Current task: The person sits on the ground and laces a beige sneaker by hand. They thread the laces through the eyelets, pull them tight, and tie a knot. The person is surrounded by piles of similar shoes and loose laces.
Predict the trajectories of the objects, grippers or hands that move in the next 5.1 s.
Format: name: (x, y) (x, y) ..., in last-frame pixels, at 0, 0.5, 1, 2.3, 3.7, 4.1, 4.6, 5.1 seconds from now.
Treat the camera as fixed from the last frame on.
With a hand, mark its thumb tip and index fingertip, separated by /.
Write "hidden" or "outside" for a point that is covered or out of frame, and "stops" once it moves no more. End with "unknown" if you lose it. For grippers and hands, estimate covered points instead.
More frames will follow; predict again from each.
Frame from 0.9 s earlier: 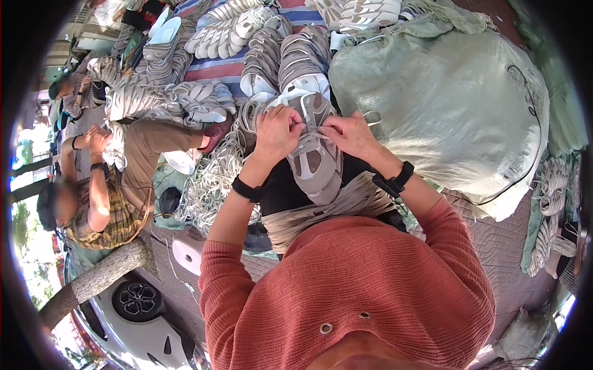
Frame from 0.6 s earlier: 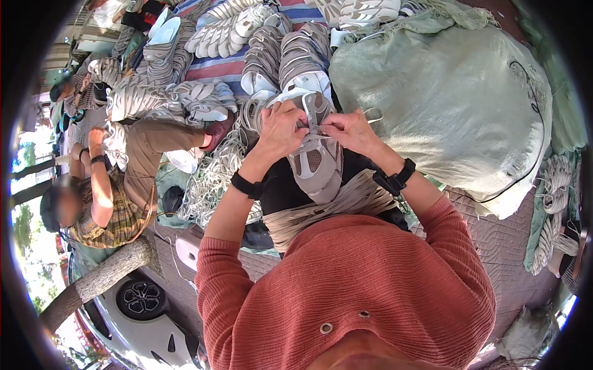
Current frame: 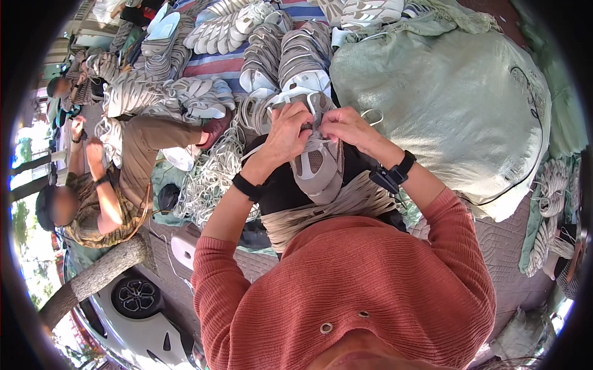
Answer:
flat beige shoelace: (315, 140) (313, 143) (291, 137) (294, 136) (283, 143) (313, 125) (304, 139) (305, 135)
left hand: (307, 133)/(311, 123) (299, 123)/(299, 122) (66, 167)/(66, 172) (99, 141)/(100, 148) (120, 208)/(120, 205) (178, 176)/(176, 171) (133, 234)/(136, 237) (278, 134)/(278, 132)
right hand: (323, 130)/(325, 135) (321, 129)/(311, 105) (325, 121)/(328, 113) (320, 120)/(317, 116) (295, 160)/(301, 160) (487, 56)/(479, 56) (492, 88)/(488, 83) (300, 107)/(298, 108)

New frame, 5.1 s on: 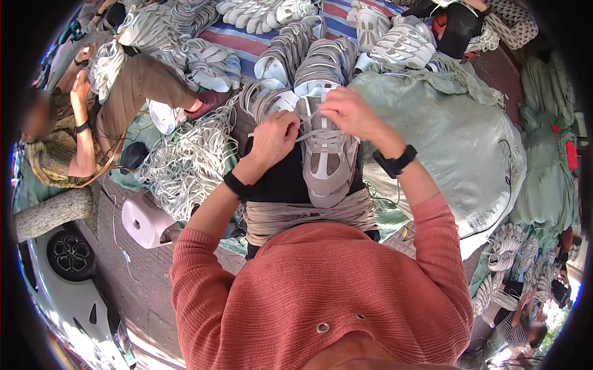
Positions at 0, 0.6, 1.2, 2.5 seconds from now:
left hand: (294, 126)/(295, 125) (300, 128)/(296, 127) (294, 140)/(292, 134) (238, 92)/(239, 85)
right hand: (328, 110)/(324, 109) (317, 128)/(312, 124) (364, 82)/(356, 82) (351, 121)/(348, 130)

